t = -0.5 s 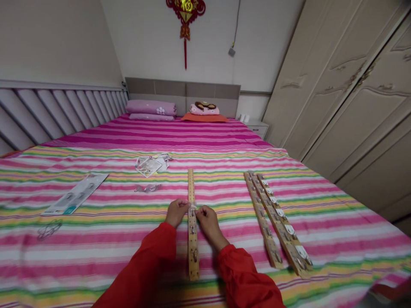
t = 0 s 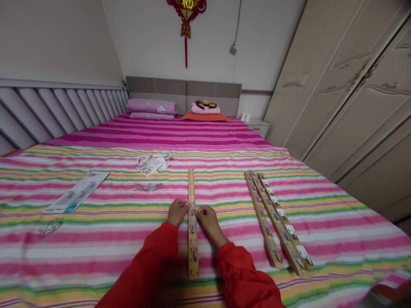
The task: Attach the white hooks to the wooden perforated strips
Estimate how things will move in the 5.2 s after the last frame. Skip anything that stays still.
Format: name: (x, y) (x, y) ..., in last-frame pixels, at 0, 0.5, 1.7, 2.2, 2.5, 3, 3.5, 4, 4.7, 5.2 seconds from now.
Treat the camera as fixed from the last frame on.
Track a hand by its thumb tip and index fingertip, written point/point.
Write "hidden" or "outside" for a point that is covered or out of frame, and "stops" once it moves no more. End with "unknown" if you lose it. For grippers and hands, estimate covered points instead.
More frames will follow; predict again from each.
clear adhesive hook: (192, 210) (192, 209) (193, 226) (190, 222) stops
right hand: (196, 211)/(199, 214) (196, 212)/(190, 205) (195, 213)/(190, 203) (197, 210)/(196, 201) (196, 210)/(193, 200) (196, 213)/(191, 201) (198, 211)/(192, 199) (199, 210)/(198, 198) (196, 209)/(196, 200) (196, 210)/(192, 201)

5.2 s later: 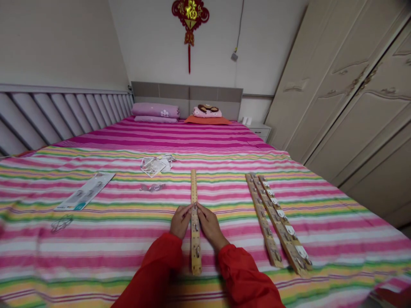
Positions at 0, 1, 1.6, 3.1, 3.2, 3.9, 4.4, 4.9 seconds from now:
perforated wooden strip: (195, 217) (195, 217) (195, 217) (197, 227) (198, 226) (198, 229) stops
clear adhesive hook: hidden hidden hidden (150, 187) (152, 187) (155, 199) (167, 209) (178, 221)
clear adhesive hook: hidden hidden hidden hidden hidden (161, 198) (162, 210) (162, 210)
left hand: (191, 210)/(194, 204) (194, 214)/(193, 207) (182, 202)/(181, 199) (152, 189)/(152, 186) (153, 188)/(153, 186) (155, 202)/(154, 201) (165, 216)/(164, 213) (171, 229)/(178, 225)
right hand: (199, 209)/(195, 201) (196, 214)/(193, 203) (204, 207)/(202, 200) (206, 215)/(205, 230) (206, 215)/(205, 230) (207, 215)/(202, 224) (197, 218)/(197, 222) (195, 218)/(194, 220)

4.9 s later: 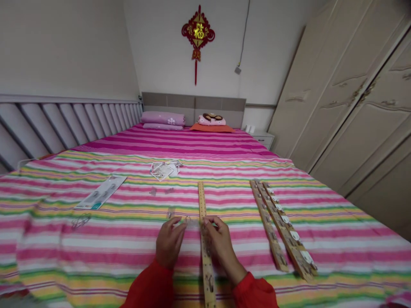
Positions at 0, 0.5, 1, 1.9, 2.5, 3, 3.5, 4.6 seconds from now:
clear adhesive hook: (187, 222) (205, 230) (210, 235) (205, 210) stops
left hand: (182, 229)/(187, 225) (190, 231)/(199, 232) (196, 236)/(205, 237) (206, 207)/(201, 206) (204, 208)/(200, 208) (203, 208)/(199, 209) (204, 210)/(203, 207) (175, 212)/(170, 213)
right hand: (204, 219)/(203, 221) (221, 219)/(213, 232) (213, 228)/(210, 233) (208, 207)/(209, 210) (206, 209)/(208, 211) (206, 209)/(209, 211) (205, 210)/(204, 207) (210, 205)/(208, 200)

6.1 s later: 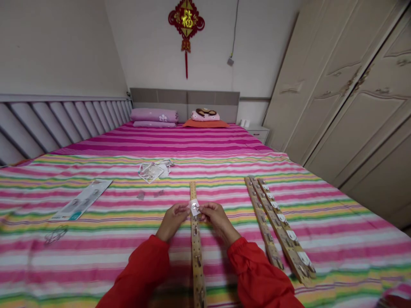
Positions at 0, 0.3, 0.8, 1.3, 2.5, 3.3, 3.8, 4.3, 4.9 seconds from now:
clear adhesive hook: (195, 208) (194, 209) (192, 211) (191, 198) (194, 202) (193, 202) (193, 207) stops
left hand: (191, 208)/(188, 205) (189, 204)/(192, 199) (192, 210)/(194, 209) (191, 200)/(190, 202) (191, 202)/(190, 202) (191, 203)/(193, 198) (192, 202)/(190, 195) (194, 205)/(194, 215) (163, 191)/(163, 192)
right hand: (198, 207)/(199, 209) (198, 207)/(197, 206) (197, 205)/(187, 189) (196, 200)/(198, 203) (197, 202)/(198, 204) (195, 203)/(190, 199) (198, 200)/(196, 196) (196, 203)/(198, 216) (200, 204)/(199, 216)

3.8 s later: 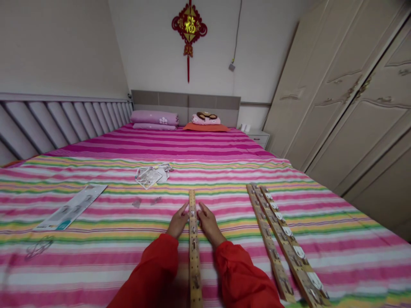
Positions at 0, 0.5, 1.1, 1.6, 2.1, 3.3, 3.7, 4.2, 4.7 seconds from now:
clear adhesive hook: (156, 200) (156, 200) (157, 199) (163, 203) (180, 217) (193, 225) (195, 219) (194, 204) (193, 203)
left hand: (192, 211)/(189, 203) (193, 215)/(194, 226) (161, 198)/(161, 199) (163, 202)/(164, 198) (177, 212)/(177, 210) (187, 223)/(186, 221) (193, 220)/(189, 216) (195, 201)/(191, 200) (192, 202)/(190, 201)
right hand: (198, 209)/(196, 204) (196, 214)/(197, 227) (200, 215)/(199, 227) (200, 215)/(199, 225) (198, 217)/(195, 224) (199, 218)/(199, 214) (197, 217)/(198, 217) (197, 202)/(198, 201) (196, 204)/(193, 202)

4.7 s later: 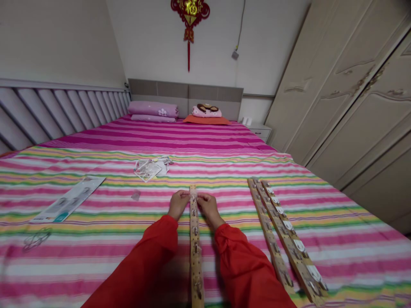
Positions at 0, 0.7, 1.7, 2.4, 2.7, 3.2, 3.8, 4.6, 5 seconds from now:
clear adhesive hook: (136, 195) (136, 195) (136, 195) (135, 195) (148, 193) (178, 208) (189, 209) (195, 212) (193, 211)
right hand: (196, 198)/(193, 196) (195, 199)/(193, 194) (195, 198)/(191, 193) (198, 195)/(199, 189) (201, 195)/(200, 190) (204, 200)/(201, 202) (197, 212)/(191, 211) (197, 210)/(194, 217) (199, 208)/(195, 215)

